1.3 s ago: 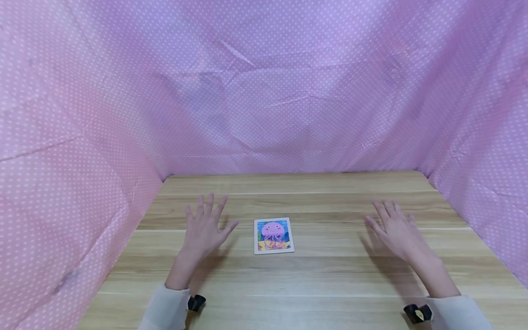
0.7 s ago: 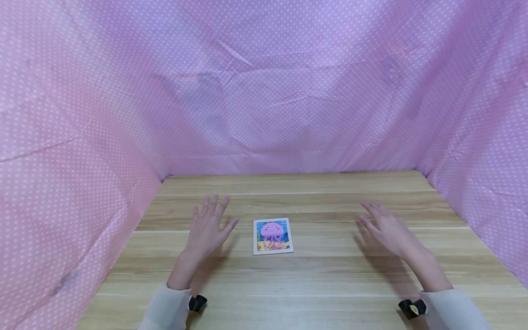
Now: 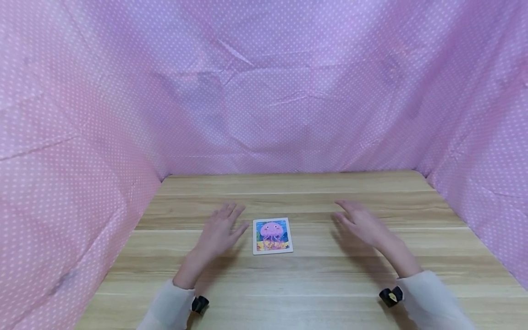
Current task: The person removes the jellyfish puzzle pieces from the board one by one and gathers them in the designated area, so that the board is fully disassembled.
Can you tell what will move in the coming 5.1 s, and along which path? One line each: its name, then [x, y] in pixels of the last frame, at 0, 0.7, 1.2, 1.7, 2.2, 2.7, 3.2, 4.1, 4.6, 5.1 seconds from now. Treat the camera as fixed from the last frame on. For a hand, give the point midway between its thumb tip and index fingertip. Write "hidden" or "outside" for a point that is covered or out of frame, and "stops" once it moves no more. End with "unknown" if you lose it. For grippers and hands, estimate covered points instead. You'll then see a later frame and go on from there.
left hand: [243, 217] [259, 234] [265, 244] [265, 247] [265, 252] stops
right hand: [335, 208] [305, 214] [290, 216] [280, 219] [271, 221] [264, 222] [260, 228] [260, 231] [263, 235] [259, 229]

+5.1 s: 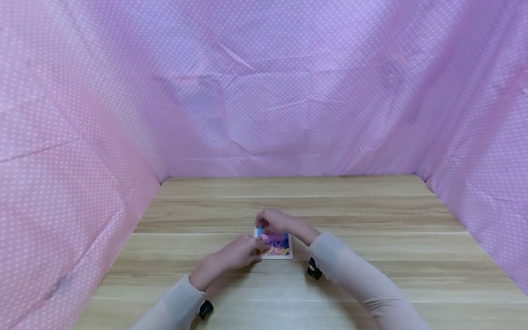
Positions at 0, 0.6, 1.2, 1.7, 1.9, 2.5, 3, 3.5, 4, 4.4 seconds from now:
blue and pink corner puzzle piece: [262, 232] [261, 231] [261, 231] [261, 232] [261, 231] [261, 231] [261, 230] [263, 228] [263, 225] [268, 222]
right hand: [258, 232] [258, 232] [258, 233] [259, 232] [259, 232] [259, 232] [259, 231] [260, 231] [259, 226] [267, 222]

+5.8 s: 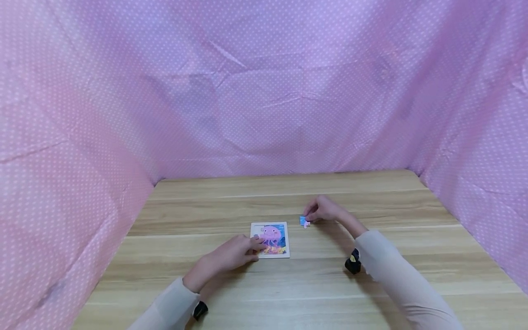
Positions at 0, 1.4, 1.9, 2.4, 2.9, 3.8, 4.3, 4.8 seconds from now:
right hand: [305, 220] [297, 216] [281, 221] [272, 225] [268, 229] [259, 233] stops

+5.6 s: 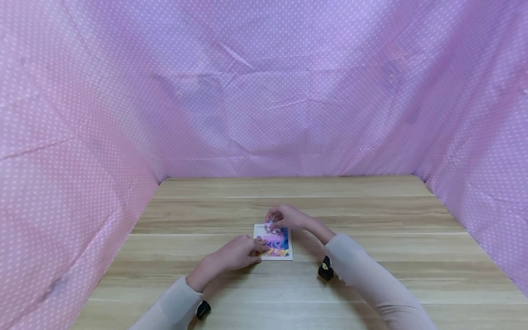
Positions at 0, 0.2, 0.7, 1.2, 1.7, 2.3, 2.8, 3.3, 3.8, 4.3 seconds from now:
pink jellyfish face puzzle piece: [271, 225] [272, 222] [282, 218] [294, 216] [305, 216] [319, 223] stops
right hand: [266, 228] [268, 223] [277, 217] [292, 214] [304, 215] [320, 221] [321, 224] [321, 223] [311, 215] [290, 221]

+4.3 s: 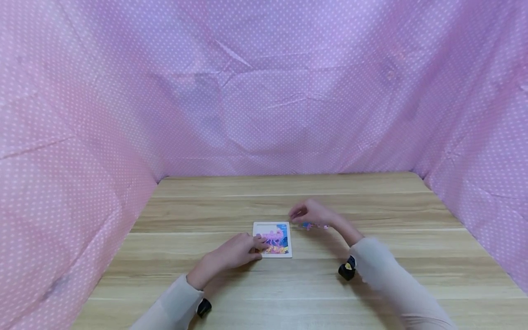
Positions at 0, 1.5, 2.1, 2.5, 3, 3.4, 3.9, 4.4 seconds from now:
mostly blue corner puzzle piece: [282, 229] [282, 229] [281, 231] [282, 228] [283, 225] [291, 221] [305, 218] [319, 216]
right hand: [291, 220] [275, 229] [275, 229] [277, 232] [277, 227] [287, 221] [302, 216] [319, 215]

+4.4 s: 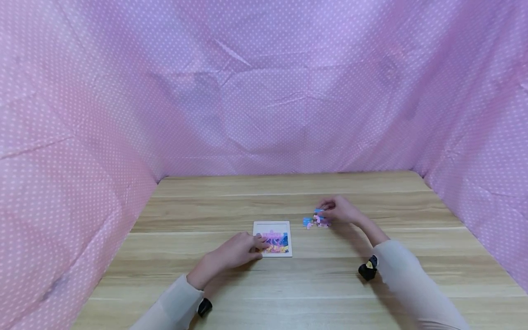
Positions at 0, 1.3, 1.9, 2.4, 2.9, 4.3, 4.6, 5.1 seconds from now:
mostly blue corner puzzle piece: [318, 215] [340, 221] stops
right hand: [318, 214] [340, 218] [320, 215] [302, 219] [286, 225] [280, 241] stops

